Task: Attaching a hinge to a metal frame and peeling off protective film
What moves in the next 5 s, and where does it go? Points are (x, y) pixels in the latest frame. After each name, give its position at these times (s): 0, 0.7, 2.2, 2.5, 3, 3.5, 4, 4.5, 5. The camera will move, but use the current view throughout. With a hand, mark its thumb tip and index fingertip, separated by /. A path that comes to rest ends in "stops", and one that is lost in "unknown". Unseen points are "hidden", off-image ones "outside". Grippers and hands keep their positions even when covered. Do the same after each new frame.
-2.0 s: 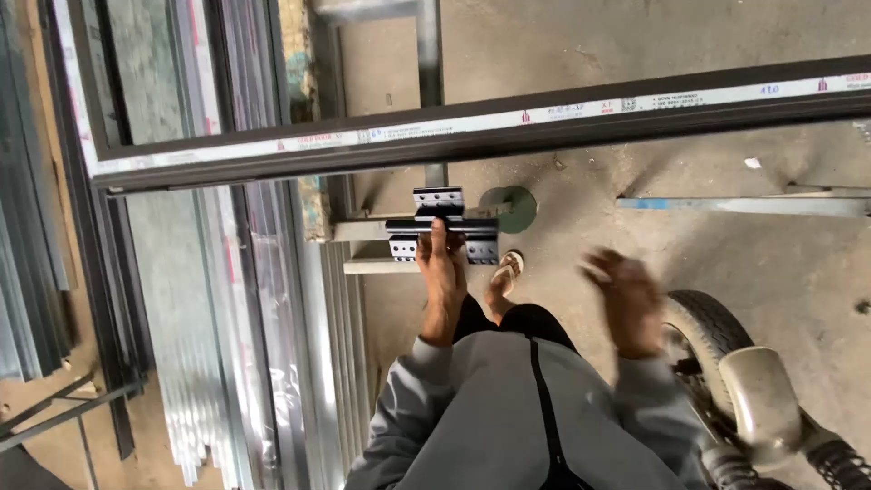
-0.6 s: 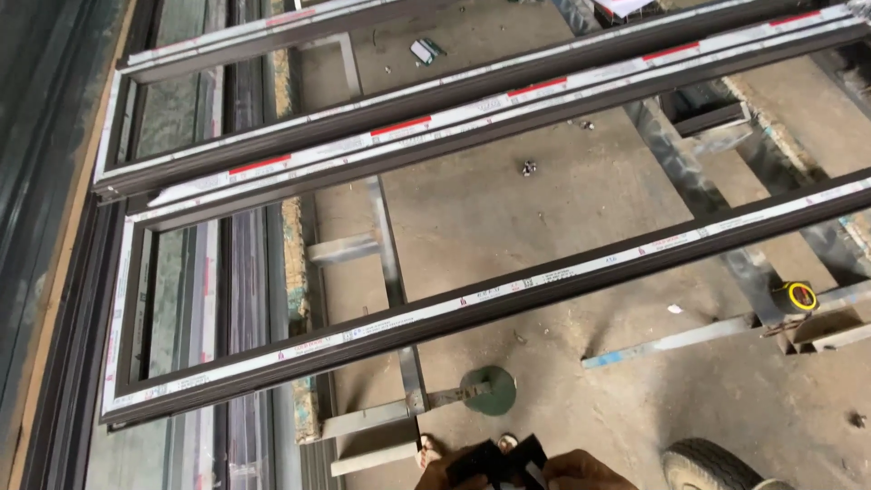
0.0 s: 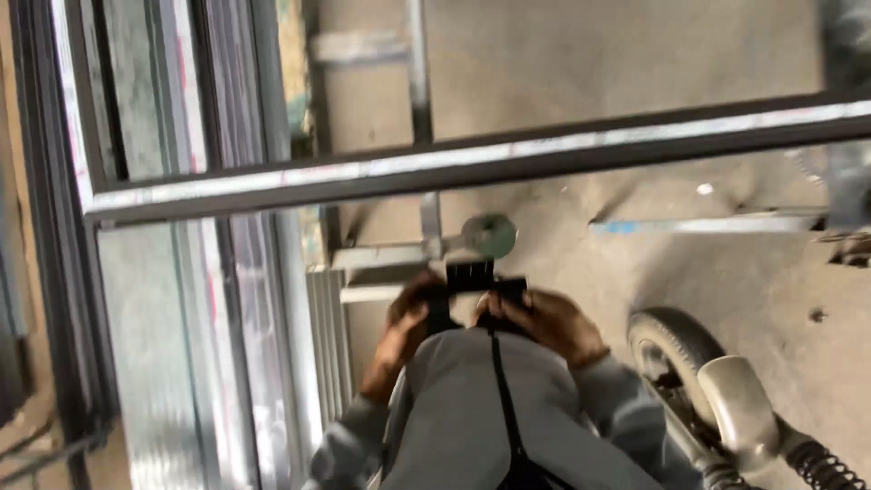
black metal hinge: (471, 289) (428, 208) (427, 200) (429, 198) (430, 199) (432, 199) stops
left hand: (433, 299)/(431, 274) (376, 214)/(390, 207) (401, 212)/(386, 191) (406, 215)/(391, 195) (406, 213)/(391, 193) (406, 213)/(391, 196) (399, 229)/(391, 213) (412, 233)/(400, 205) (413, 233)/(400, 207)
right hand: (582, 352)/(576, 360) (473, 205)/(473, 207) (468, 200)/(468, 204) (470, 202)/(470, 208) (472, 202)/(472, 207) (473, 202)/(475, 206) (497, 234)/(502, 216) (487, 213)/(488, 195) (484, 215)/(485, 197)

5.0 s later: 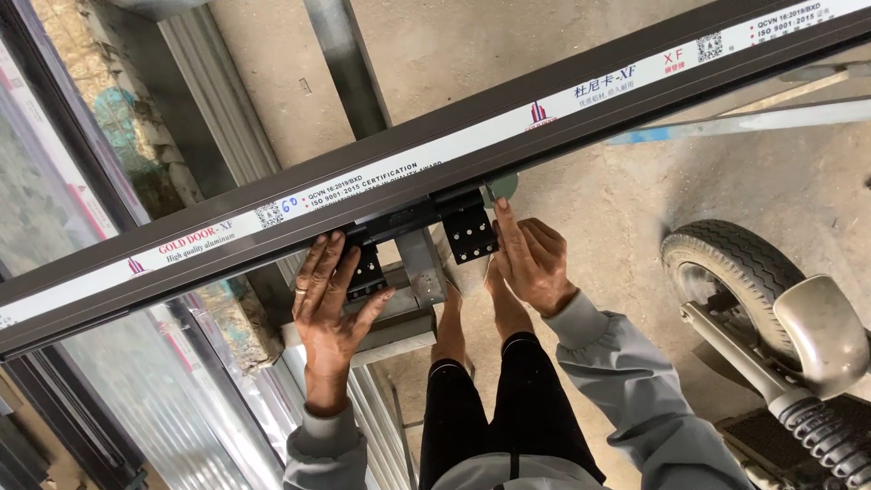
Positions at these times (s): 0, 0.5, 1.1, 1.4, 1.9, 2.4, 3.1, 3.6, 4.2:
black metal hinge: (415, 230) (417, 232) (415, 231) (413, 232) (428, 228) (409, 233) (415, 244) (210, 383) outside
small steel cutter blade: (490, 196) (489, 197) (484, 196) (515, 206) (574, 225) (646, 248) (732, 268) (749, 280) (564, 340)
left hand: (390, 286)/(358, 252) (390, 285)/(358, 253) (389, 294)/(355, 259) (445, 265)/(448, 249) (444, 241)/(472, 192) (454, 232)/(465, 194) (353, 257)/(370, 256) (108, 398)/(151, 380) outside
right hand: (500, 231)/(495, 203) (497, 232)/(492, 202) (502, 234)/(494, 206) (498, 235)/(483, 204) (547, 246)/(547, 235) (646, 277)/(662, 243) (735, 294)/(760, 253) (750, 307)/(768, 262) (563, 365)/(590, 324)

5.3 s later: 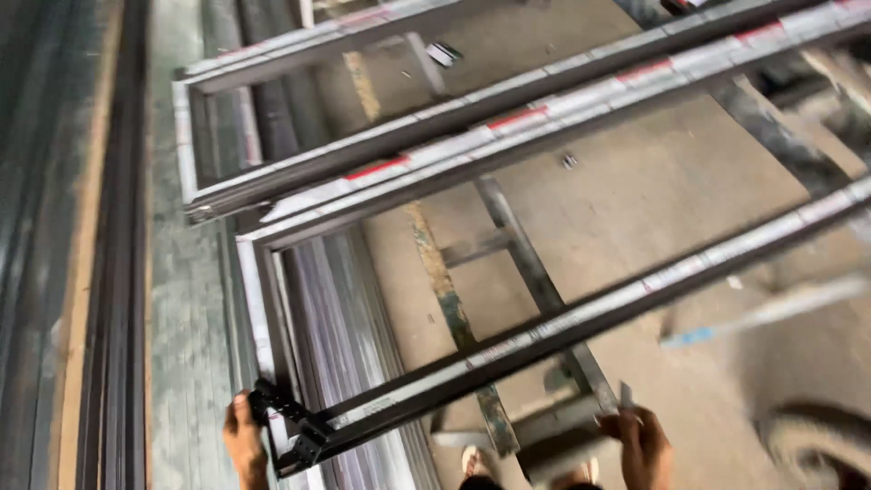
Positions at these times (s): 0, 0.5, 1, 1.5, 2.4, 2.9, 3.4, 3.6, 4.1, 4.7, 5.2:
black metal hinge: (290, 419) (277, 407) (277, 407) hidden hidden hidden hidden hidden hidden hidden hidden
small steel cutter blade: (626, 397) (635, 405) (640, 403) (597, 382) (592, 395) (625, 352) (619, 342) (618, 341) (616, 339) (612, 340) (594, 351)
left hand: (237, 397)/(245, 392) (411, 408)/(403, 398) (601, 314)/(600, 311) (581, 329)/(583, 327) (589, 317)/(589, 312) (619, 332)/(611, 325) (620, 323)/(617, 322) (620, 323)/(617, 322) (613, 319)/(621, 323) (604, 320)/(622, 324) (610, 330)/(622, 326)
right hand: (624, 409)/(616, 412) (636, 417)/(628, 406) (639, 417)/(648, 401) (594, 390)/(605, 378) (588, 402)/(599, 395) (622, 365)/(627, 355) (614, 351)/(623, 340) (614, 351)/(623, 339) (612, 350)/(620, 339) (608, 354)/(617, 343) (592, 365)/(598, 352)

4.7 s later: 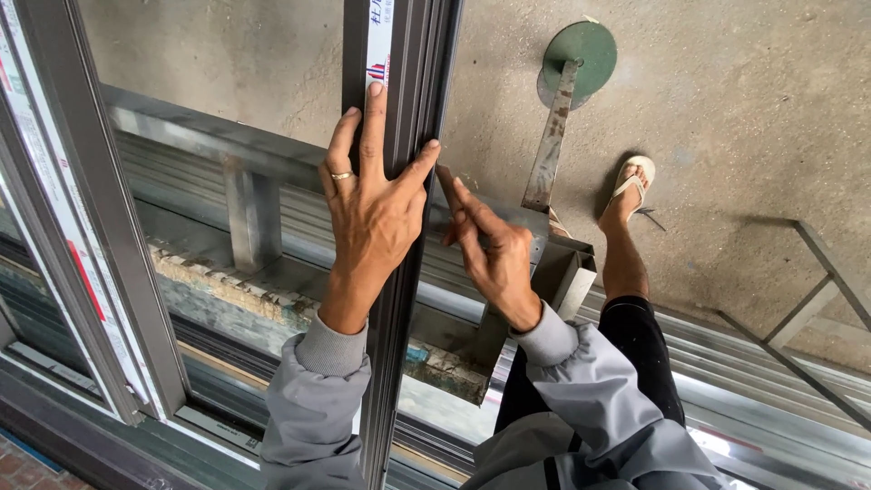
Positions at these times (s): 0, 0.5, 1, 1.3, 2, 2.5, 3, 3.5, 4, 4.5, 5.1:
small steel cutter blade: (448, 188) (447, 224) (458, 189) (452, 190) (449, 200) (445, 222) (443, 234) (437, 257) (429, 285) stops
left hand: (412, 168)/(437, 146) (436, 170)/(439, 149) (423, 163)/(437, 144) (425, 163)/(437, 145) (435, 164)/(437, 147) (428, 162)/(436, 149) (430, 163)/(438, 149) stops
right hand: (461, 215)/(457, 182) (459, 248)/(453, 216) (471, 218)/(469, 183) (467, 216)/(462, 182) (466, 214)/(451, 190) (467, 231)/(446, 210) (463, 242)/(441, 223) (456, 271)/(437, 253) (443, 298)/(426, 277) (443, 302)/(425, 283) (443, 302)/(425, 285)

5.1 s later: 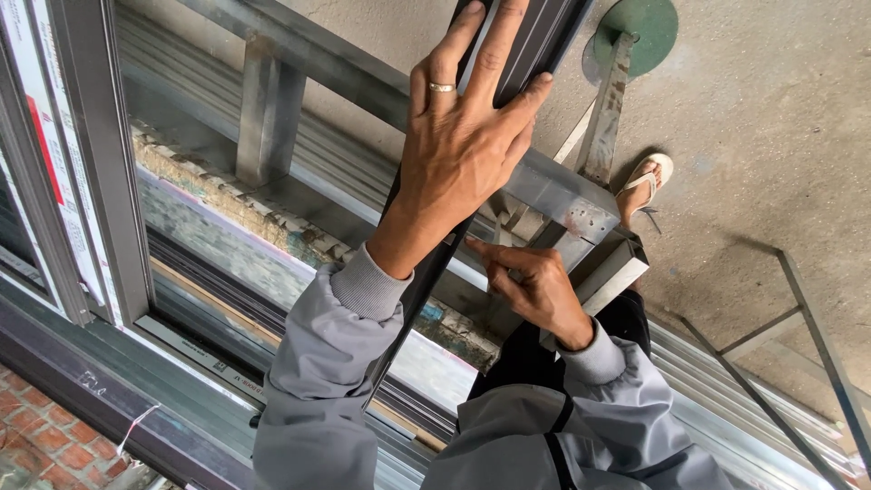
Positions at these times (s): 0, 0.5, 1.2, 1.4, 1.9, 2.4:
small steel cutter blade: (472, 249) (481, 273) (464, 260) (463, 259) (483, 242) (669, 160)
left hand: (528, 102)/(549, 80) (480, 195)/(463, 203) (468, 182)/(458, 200) (483, 197)/(459, 207) (461, 147)/(465, 132) (451, 204)/(448, 193)
right hand: (488, 264)/(469, 241) (513, 297)/(498, 271) (495, 271)/(468, 260) (495, 275)/(467, 260) (525, 282)/(502, 257) (701, 181)/(692, 201)

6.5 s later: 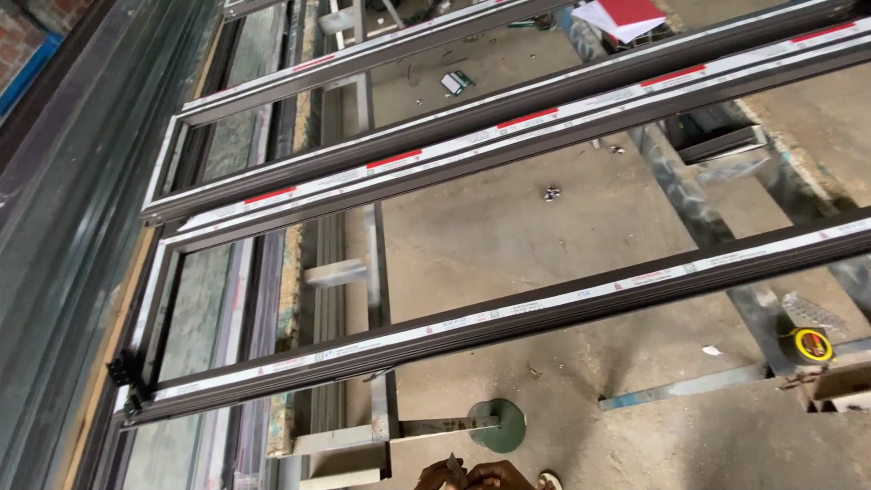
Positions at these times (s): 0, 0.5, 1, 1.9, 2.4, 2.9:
small steel cutter blade: hidden hidden (407, 467) (435, 462) (433, 405) (405, 388)

